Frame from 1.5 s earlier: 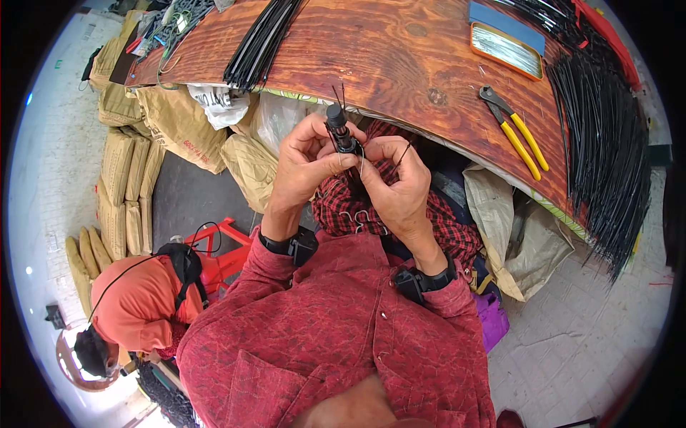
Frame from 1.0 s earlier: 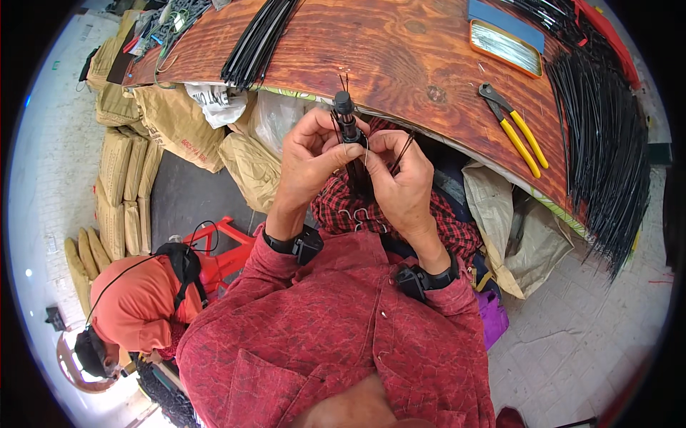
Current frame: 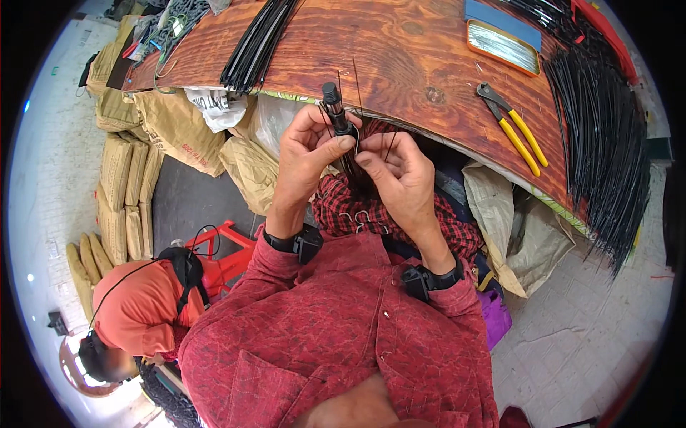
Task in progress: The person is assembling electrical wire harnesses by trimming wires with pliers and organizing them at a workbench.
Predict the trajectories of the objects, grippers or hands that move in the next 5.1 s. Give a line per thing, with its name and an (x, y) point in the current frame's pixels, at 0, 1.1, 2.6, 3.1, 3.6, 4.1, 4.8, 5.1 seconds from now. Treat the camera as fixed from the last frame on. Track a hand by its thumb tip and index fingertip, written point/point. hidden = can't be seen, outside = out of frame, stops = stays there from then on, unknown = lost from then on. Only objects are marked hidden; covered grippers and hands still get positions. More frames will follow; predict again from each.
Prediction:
black umbrella frame with thin ribs: (344, 131) (343, 143) (334, 145) (336, 145) (339, 151) (339, 145) (340, 145) (345, 138)

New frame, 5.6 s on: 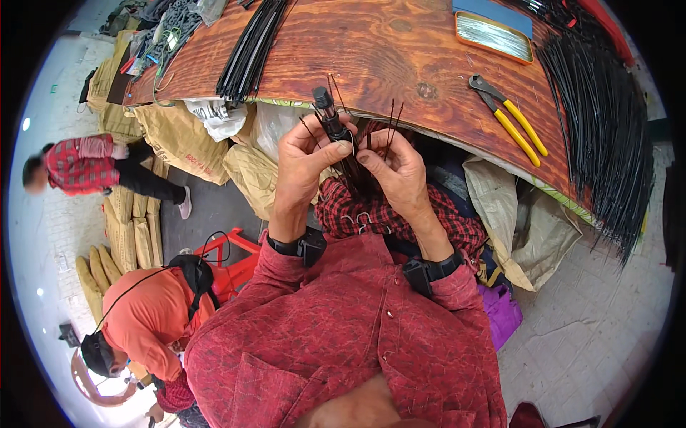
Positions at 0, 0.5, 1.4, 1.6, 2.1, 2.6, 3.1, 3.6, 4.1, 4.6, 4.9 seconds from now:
right hand: (361, 155)/(364, 147) (355, 155)/(362, 151) (360, 157)/(367, 151) (365, 162)/(371, 156) (357, 172)/(363, 164) stops

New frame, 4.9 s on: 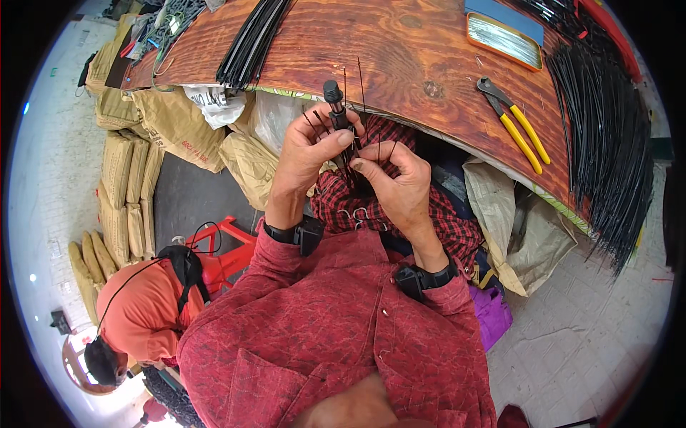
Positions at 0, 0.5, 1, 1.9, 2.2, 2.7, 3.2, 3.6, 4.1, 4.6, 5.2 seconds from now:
black umbrella frame with thin ribs: (342, 126) (344, 126) (346, 126) (349, 134) (352, 134) (358, 128) (359, 128) (364, 138) (392, 130) (394, 136) (395, 137)
left hand: (349, 134)/(350, 115) (344, 133)/(353, 114) (344, 132)/(357, 114) (350, 147)/(356, 117) (356, 151)/(361, 115) (368, 141)/(370, 117) (358, 142)/(365, 109) (354, 146)/(363, 129) (380, 145)/(377, 116) (379, 135)/(398, 115) (377, 138)/(394, 116)
right hand: (357, 163)/(365, 155) (361, 157)/(367, 156) (361, 156)/(368, 155) (358, 158)/(368, 155) (357, 158)/(369, 155) (368, 153)/(386, 157) (365, 151)/(351, 130) (373, 155)/(350, 129) (404, 146)/(363, 136) (417, 137)/(368, 139) (411, 140)/(367, 140)

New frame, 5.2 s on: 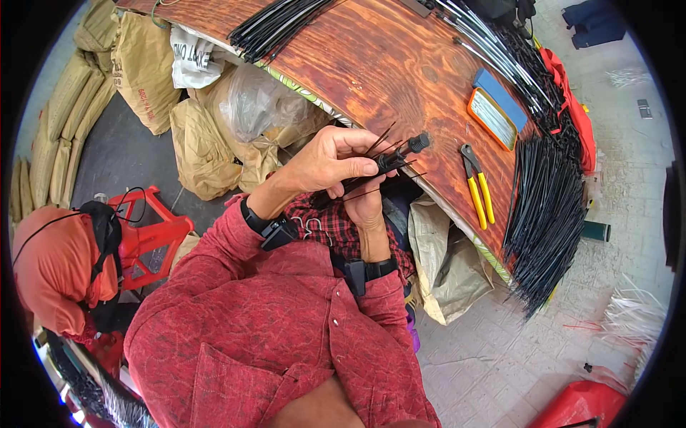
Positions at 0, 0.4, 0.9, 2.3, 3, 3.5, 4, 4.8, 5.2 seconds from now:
black umbrella frame with thin ribs: (379, 167) (368, 158) (363, 136) (377, 146) (375, 148) (382, 149) (377, 145) stops
yellow-handled cutting pliers: (476, 180) (476, 180) (476, 180) (476, 180) (476, 180) (476, 180) (475, 179) (405, 196) (404, 195)
left hand: (375, 165)/(391, 150) (366, 153)/(384, 145) (369, 154)/(375, 133) (376, 159)/(379, 163) (373, 157)/(377, 163) (384, 158)/(396, 150) (377, 153)/(394, 150) stops
right hand: (389, 172)/(345, 158) (379, 174)/(338, 157) (358, 161)/(337, 140) (377, 173)/(391, 155) (391, 168)/(383, 171) (392, 170)/(386, 170) (478, 193)/(489, 193) (407, 216)/(407, 205) (410, 220)/(406, 196)

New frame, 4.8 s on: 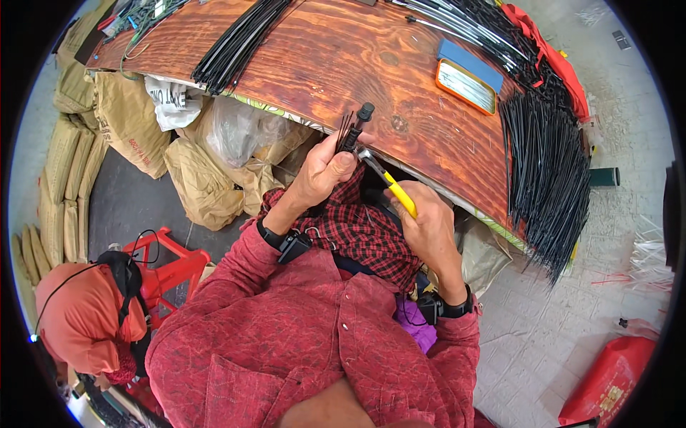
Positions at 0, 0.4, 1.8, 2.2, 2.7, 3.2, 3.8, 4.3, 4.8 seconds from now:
black umbrella frame with thin ribs: (348, 141) (349, 140) (335, 158) (331, 153) (335, 154) (337, 157) (341, 156) (345, 158) (344, 167)
yellow-handled cutting pliers: (392, 185) (390, 184) (361, 215) (378, 201) (374, 209) (377, 210) (379, 202) (384, 205) (362, 228)
left hand: (351, 152)/(368, 141) (349, 151)/(367, 144) (335, 175)/(356, 150) (336, 172)/(357, 159) (339, 175)/(359, 162) (340, 177)/(363, 163) (348, 173)/(369, 161) (352, 175)/(370, 164) (338, 180)/(366, 173)
right hand: (398, 205)/(396, 193) (403, 208)/(393, 185) (376, 215)/(377, 245) (389, 223)/(378, 230) (393, 215)/(377, 234) (391, 214)/(379, 224) (383, 224)/(371, 202) (387, 219)/(376, 214) (375, 221)/(366, 264)

